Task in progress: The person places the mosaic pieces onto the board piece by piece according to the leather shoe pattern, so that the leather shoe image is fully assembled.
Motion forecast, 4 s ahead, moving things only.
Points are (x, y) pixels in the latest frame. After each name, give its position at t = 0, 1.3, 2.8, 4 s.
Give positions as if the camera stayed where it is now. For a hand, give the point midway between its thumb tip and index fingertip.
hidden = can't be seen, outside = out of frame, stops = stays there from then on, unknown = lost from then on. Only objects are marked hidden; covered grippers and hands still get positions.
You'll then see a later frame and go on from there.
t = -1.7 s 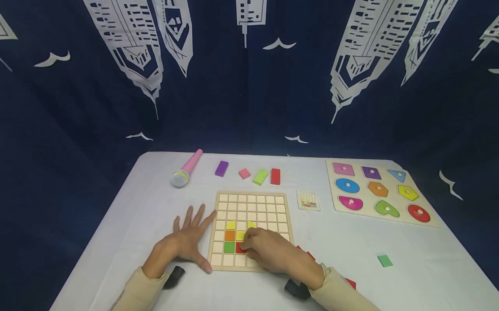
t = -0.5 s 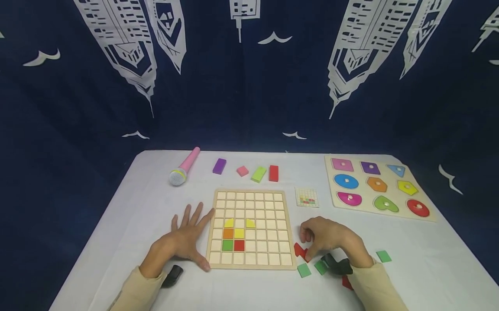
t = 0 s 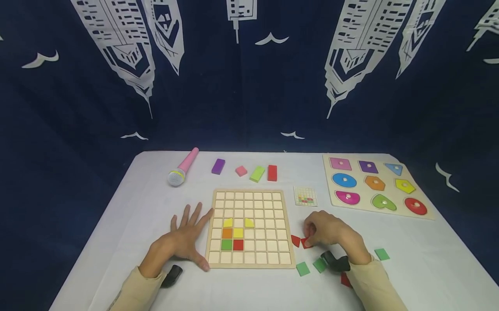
red square tile: (306, 243) (282, 231) (249, 245) (250, 244)
right hand: (312, 243) (286, 233) (254, 248) (279, 248)

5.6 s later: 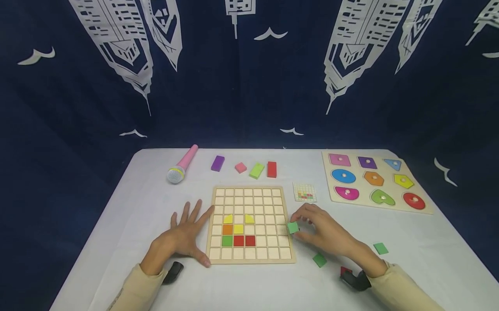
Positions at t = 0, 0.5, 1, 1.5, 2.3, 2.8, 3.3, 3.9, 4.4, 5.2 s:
green square tile: (292, 227) (276, 228) (291, 242) (304, 248) (301, 248) (301, 248) (301, 248) (302, 247) (303, 247) (272, 239)
green square tile: (320, 259) (320, 259) (320, 259) (320, 259) (307, 240) (278, 233) (260, 239) stops
right hand: (297, 231) (281, 230) (296, 244) (313, 252) (308, 244) (280, 238) (264, 243) (280, 243) (308, 248) (277, 242)

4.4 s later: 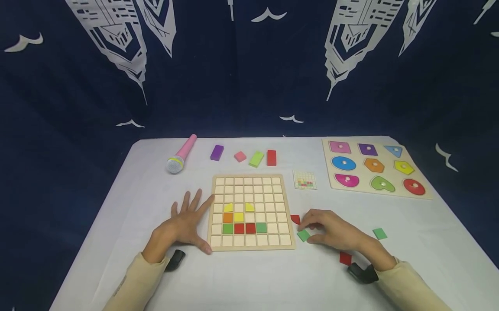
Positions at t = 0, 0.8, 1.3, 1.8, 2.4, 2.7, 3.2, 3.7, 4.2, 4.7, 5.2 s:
green square tile: (303, 235) (272, 228) stops
green square tile: (380, 233) (380, 233) (380, 233) (380, 233) (301, 215) (259, 218) (248, 217) stops
red square tile: (345, 258) (345, 258) (345, 258) (345, 258) (345, 258) (345, 258) (345, 258) (345, 258) (345, 258) (316, 227) (262, 217)
right hand: (308, 237) (278, 231) (332, 220) (379, 231) (306, 219) (265, 222) (256, 220) (305, 223) (344, 254) (317, 231) (267, 221)

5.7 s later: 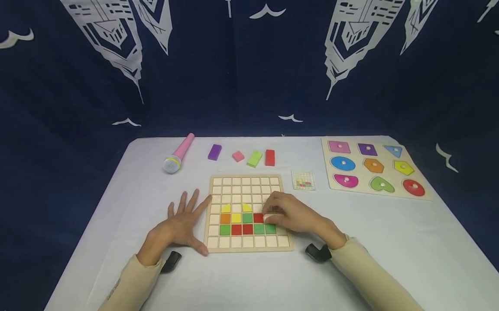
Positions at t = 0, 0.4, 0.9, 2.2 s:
red quarter-circle tile: (294, 220) (294, 221) (278, 219) (269, 215)
right hand: (271, 219) (298, 224) (282, 214) (272, 211)

